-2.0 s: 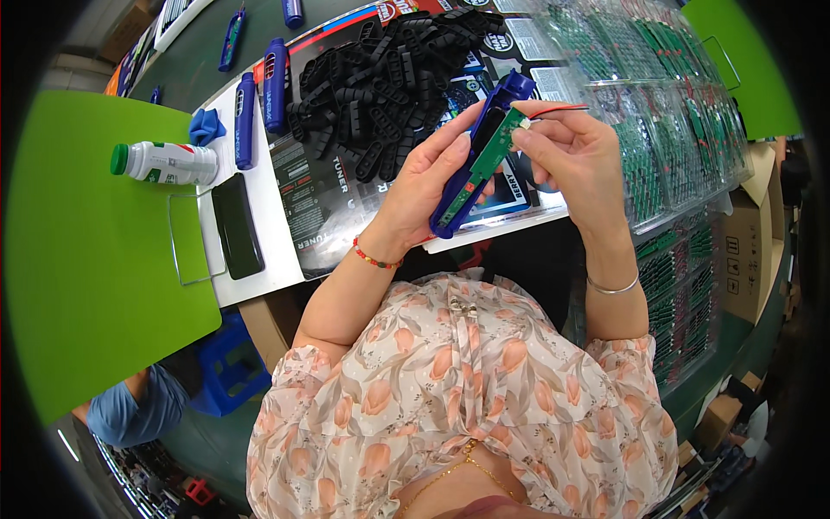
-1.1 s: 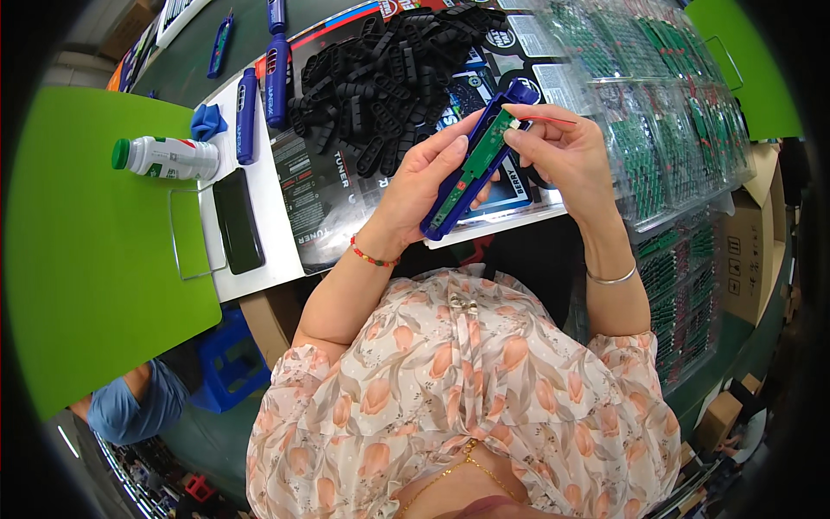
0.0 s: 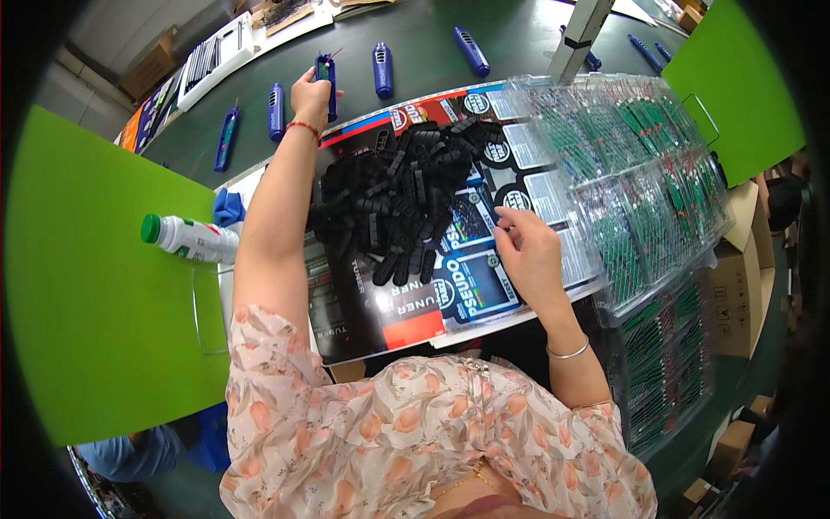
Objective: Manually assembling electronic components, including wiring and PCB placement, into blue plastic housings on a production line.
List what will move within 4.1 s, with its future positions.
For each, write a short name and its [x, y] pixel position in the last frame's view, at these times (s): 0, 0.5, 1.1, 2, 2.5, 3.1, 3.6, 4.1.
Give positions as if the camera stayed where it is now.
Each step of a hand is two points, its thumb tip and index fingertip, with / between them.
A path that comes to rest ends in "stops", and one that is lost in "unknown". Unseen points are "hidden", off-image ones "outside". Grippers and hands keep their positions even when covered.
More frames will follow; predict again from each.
blue plastic housing: [327, 86] [321, 68] [305, 111] stops
blue plastic housing: [276, 112] [276, 112] [289, 85] [453, 277] [471, 265] [477, 257] [465, 256] [464, 259]
green circuit board with wires: [324, 73] [319, 64] [306, 111] stops
green circuit board with wires: hidden hidden hidden hidden hidden hidden [532, 266] [478, 280]
black rubber button pad: hidden hidden [467, 196] [467, 248] [477, 246] [476, 237] stops
left hand: [330, 85]/[317, 68] [328, 77]/[315, 72] [289, 86]/[287, 78] [443, 273]/[449, 237] [454, 265]/[460, 230] [457, 256]/[463, 222] [446, 253]/[454, 215] [446, 261]/[457, 219]
right hand: [498, 232]/[500, 213] [453, 209]/[461, 189] [474, 208]/[474, 199] [474, 251]/[478, 235] [491, 246]/[491, 234] [681, 189]/[682, 184] [568, 226]/[570, 186] [506, 249]/[506, 214]

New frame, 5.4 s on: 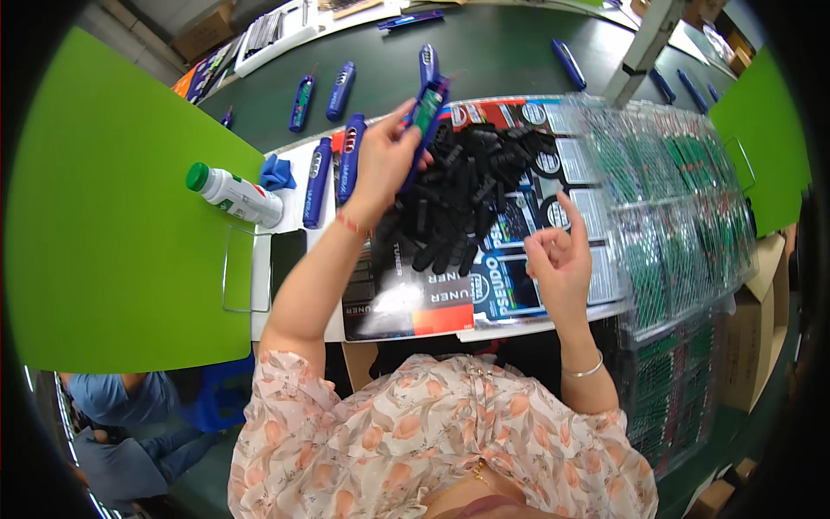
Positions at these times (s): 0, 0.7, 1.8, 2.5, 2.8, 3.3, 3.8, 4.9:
blue plastic housing: [423, 130] [341, 95] stops
blue plastic housing: [341, 90] [324, 98] [462, 245] [480, 266] [500, 260] [500, 252] [503, 239] [485, 244]
green circuit board with wires: [425, 114] [343, 93] stops
green circuit board with wires: hidden hidden hidden hidden hidden hidden [687, 126] [493, 252]
black rubber button pad: hidden hidden [513, 215] [485, 241] [501, 239] [495, 233] [499, 221] [494, 225]
left hand: [419, 134]/[415, 106] [352, 72]/[345, 79] [449, 248]/[454, 214] [468, 266]/[471, 225] [482, 257]/[486, 217] [482, 251]/[483, 214] [481, 240]/[484, 203] [475, 247]/[479, 207]
right hand: [528, 244]/[555, 197] [567, 224]/[571, 206] [522, 214]/[521, 191] [490, 243]/[498, 219] [520, 233]/[522, 220] [675, 151]/[676, 149] [677, 134]/[688, 118] [510, 241]/[515, 204]

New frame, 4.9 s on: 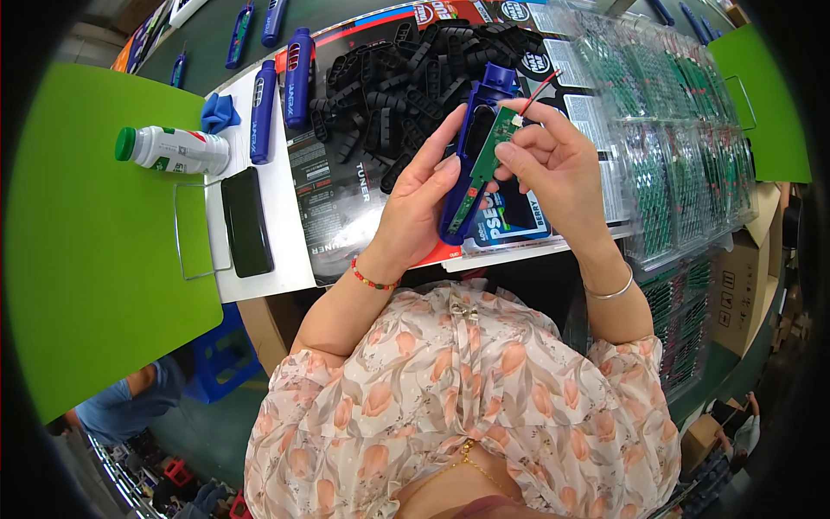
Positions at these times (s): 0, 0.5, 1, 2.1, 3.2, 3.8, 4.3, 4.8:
blue plastic housing: [472, 153] [473, 169] [457, 145] outside stops
blue plastic housing: [274, 19] [274, 19] [274, 19] [274, 19] [469, 141] [488, 142] [484, 136] [466, 140]
green circuit board with wires: [485, 163] [476, 161] [457, 132] outside stops
left hand: [457, 159]/[459, 110] [465, 174]/[461, 123] [456, 157]/[446, 107] outside [459, 152]/[463, 109] [480, 155]/[475, 103] [471, 145]/[470, 96] [441, 142]/[448, 101]
right hand: [502, 150]/[504, 106] [493, 153]/[490, 116] [495, 150]/[542, 77] [504, 104]/[502, 88] [497, 119]/[501, 101] [529, 111]/[532, 96] [640, 50]/[642, 51] [544, 111]/[544, 75]

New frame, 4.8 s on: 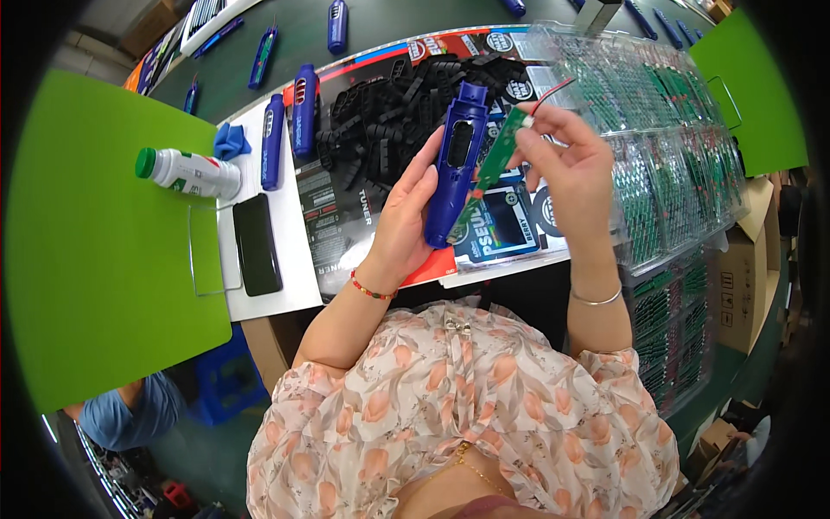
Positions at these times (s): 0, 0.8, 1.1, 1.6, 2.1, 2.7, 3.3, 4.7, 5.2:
blue plastic housing: [455, 165] [454, 175] [449, 180] [365, 48] outside [326, 13] stops
blue plastic housing: [337, 26] [337, 26] [337, 26] [337, 26] [337, 26] [287, 8] [460, 173] [470, 165] [468, 166]
green circuit board with wires: [494, 166] [458, 183] [449, 163] [366, 23] outside [326, 10] stops
black rubber button pad: hidden hidden hidden hidden hidden [505, 123] [470, 151] [473, 145] [470, 144]
left hand: [433, 167]/[439, 131] [436, 178]/[443, 140] [450, 184]/[440, 143] [373, 58]/[362, 36] [357, 18]/[351, 14] [293, 27]/[284, 13] [450, 181]/[451, 143] [459, 173]/[459, 135] [452, 174]/[456, 135]
right hand: [521, 133]/[520, 101] [482, 157]/[479, 136] [462, 171]/[481, 116] [495, 155]/[516, 105] [467, 165]/[472, 148] [508, 134]/[514, 118] [480, 156]/[485, 136] [654, 75]/[655, 75] [558, 119]/[556, 90]

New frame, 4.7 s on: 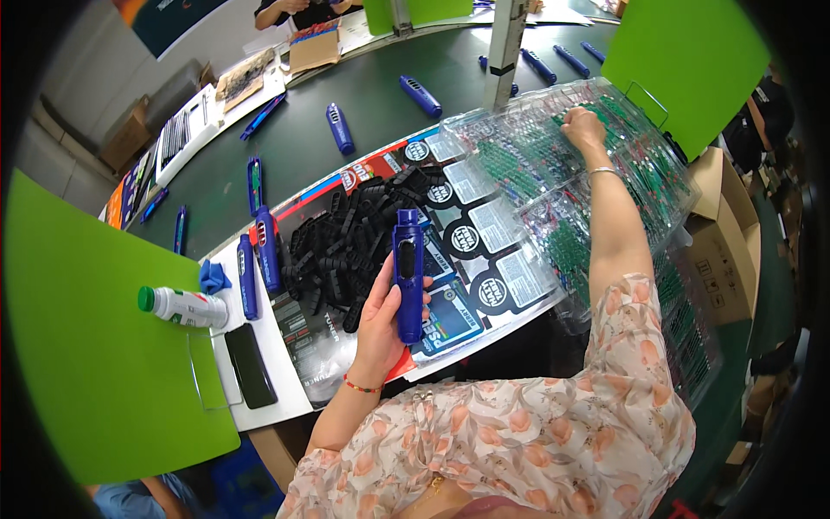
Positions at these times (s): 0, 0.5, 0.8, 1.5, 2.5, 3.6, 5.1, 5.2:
blue plastic housing: [409, 275] [395, 284] [394, 288] [397, 295] [398, 305] [253, 174] [227, 216] [227, 216]
blue plastic housing: [340, 128] [340, 128] [340, 128] [340, 128] [340, 128] [340, 128] [406, 290] [406, 292]
green circuit board with wires: hidden [414, 277] [394, 302] [398, 304] [397, 296] [252, 166] [227, 214] [227, 214]
left hand: [398, 286]/[395, 251] [391, 289]/[391, 253] [392, 295]/[392, 256] [394, 300]/[399, 259] [403, 301]/[399, 267] [250, 176]/[247, 172] [392, 282]/[399, 252] [394, 284]/[401, 257]
right hand: [571, 119]/[571, 118] [458, 225]/[455, 196] [431, 264]/[426, 239] [430, 264]/[427, 244] [423, 279]/[415, 258] [432, 240]/[434, 224] [417, 260]/[424, 241] [415, 262]/[423, 243]

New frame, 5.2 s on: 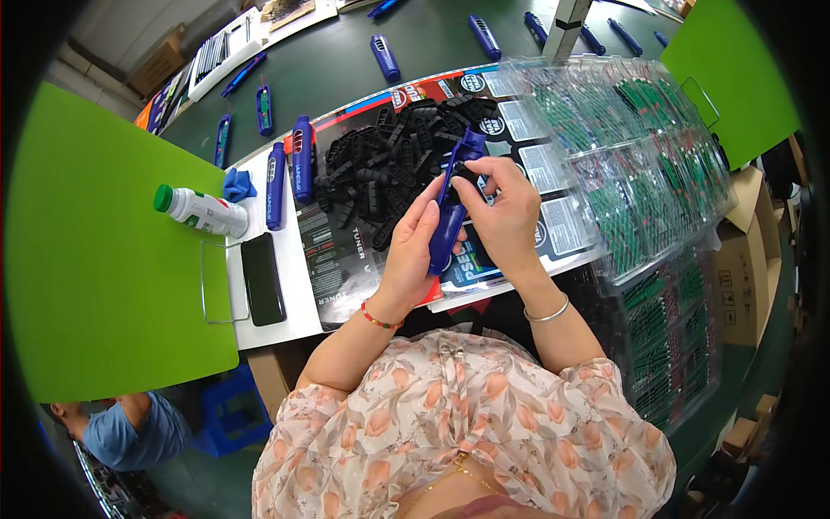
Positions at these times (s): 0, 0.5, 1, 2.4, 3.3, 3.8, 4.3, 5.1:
blue plastic housing: [453, 205] [467, 214] [481, 204] [463, 210] [474, 222] [473, 219] [454, 221] [348, 69]
green circuit board with wires: hidden hidden hidden [509, 214] [475, 216] [473, 209] [455, 206] [346, 60]
black rubber button pad: [459, 179] [476, 190] [487, 186] [467, 190] hidden hidden hidden hidden
left hand: [434, 203]/[444, 178] [449, 212]/[461, 187] [463, 202]/[476, 178] [446, 211]/[456, 184] [461, 228]/[464, 195] [468, 233]/[464, 194] [455, 223]/[450, 189] [344, 68]/[341, 63]
right hand: [461, 183]/[472, 165] [479, 195]/[486, 188] [624, 133]/[623, 133] [540, 183]/[542, 159] [487, 205]/[490, 181] [482, 197]/[490, 175] [463, 193]/[466, 186] [493, 185]/[496, 173]

